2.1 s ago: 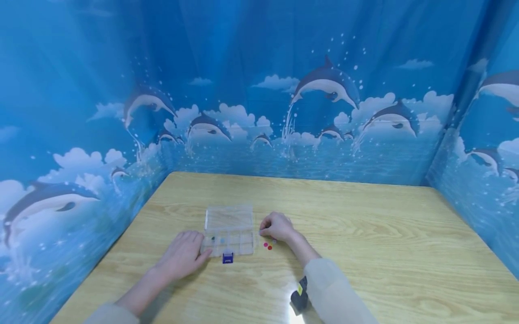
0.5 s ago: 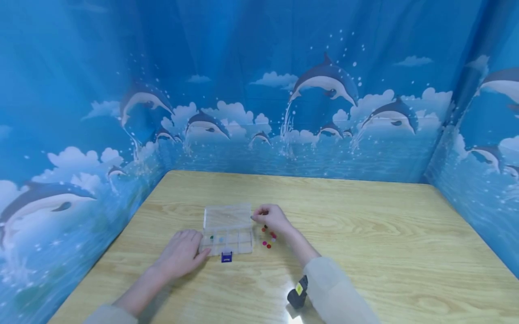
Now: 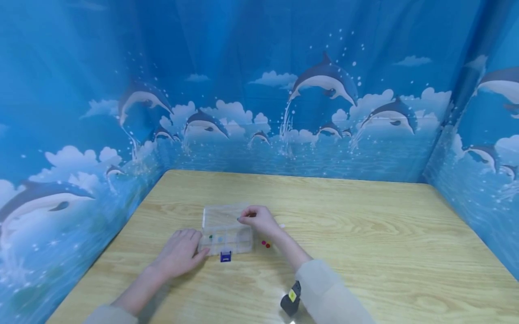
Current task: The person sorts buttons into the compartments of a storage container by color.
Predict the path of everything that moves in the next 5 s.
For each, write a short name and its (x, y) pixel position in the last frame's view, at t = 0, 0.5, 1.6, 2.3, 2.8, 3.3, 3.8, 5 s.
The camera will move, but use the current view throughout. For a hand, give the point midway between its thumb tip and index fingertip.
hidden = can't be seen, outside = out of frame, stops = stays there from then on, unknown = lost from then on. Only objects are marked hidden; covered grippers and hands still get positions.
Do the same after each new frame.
light blue button: (238, 220) (229, 223) (222, 229) (224, 237) stops
right hand: (238, 219) (229, 223) (221, 229) (220, 229) (229, 222) (249, 218) (262, 217) (270, 221)

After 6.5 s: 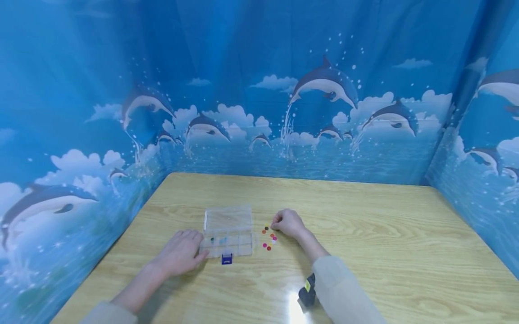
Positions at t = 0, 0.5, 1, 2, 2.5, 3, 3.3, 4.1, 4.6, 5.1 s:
red button: (272, 227) (273, 225) (269, 219) (251, 220) (243, 222) (237, 226) (234, 230) (237, 237) stops
right hand: (272, 227) (273, 223) (269, 219) (251, 220) (242, 223) (237, 227) (234, 230) (237, 227) (247, 224) (258, 224)

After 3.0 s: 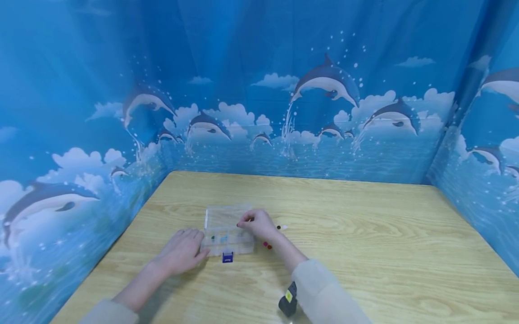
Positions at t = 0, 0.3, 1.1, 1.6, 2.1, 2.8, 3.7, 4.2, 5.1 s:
red button: (238, 225) (235, 228) (237, 235) stops
right hand: (237, 225) (235, 229) (238, 225) (248, 223) (259, 222) (268, 235) (268, 246) (267, 248) (270, 244)

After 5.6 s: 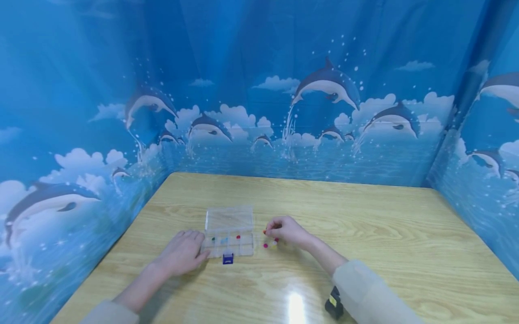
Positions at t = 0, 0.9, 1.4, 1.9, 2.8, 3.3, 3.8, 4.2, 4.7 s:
red button: (265, 232) (251, 228) (241, 228) (238, 229) (236, 234) stops
right hand: (266, 235) (252, 230) (241, 228) (239, 231) (235, 231) (239, 225) (252, 220) (262, 220) (265, 224)

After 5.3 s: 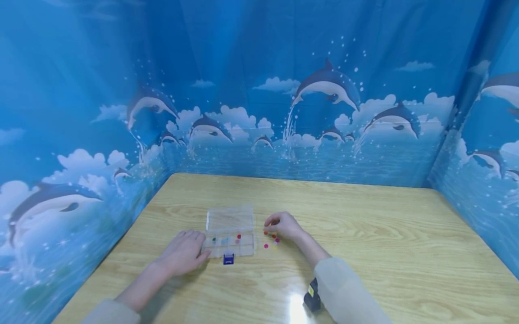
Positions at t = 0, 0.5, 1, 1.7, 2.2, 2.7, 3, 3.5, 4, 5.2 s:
orange button: (265, 233) (265, 233) (265, 233) (266, 234) (267, 234) (269, 234) (269, 229) (265, 221) (257, 224) (251, 229)
right hand: (264, 228) (269, 223) (264, 231) (264, 233) (266, 234) (269, 234) (269, 229) (267, 223) (258, 225) (248, 229)

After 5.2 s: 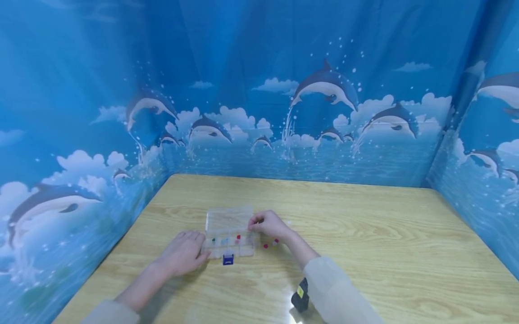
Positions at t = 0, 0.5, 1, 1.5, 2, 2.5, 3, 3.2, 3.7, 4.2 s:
orange button: (250, 229) (250, 240) stops
right hand: (248, 229) (255, 226) (265, 225) (271, 227) (272, 231) (271, 235) (272, 237) (272, 237) (274, 237) (274, 232)

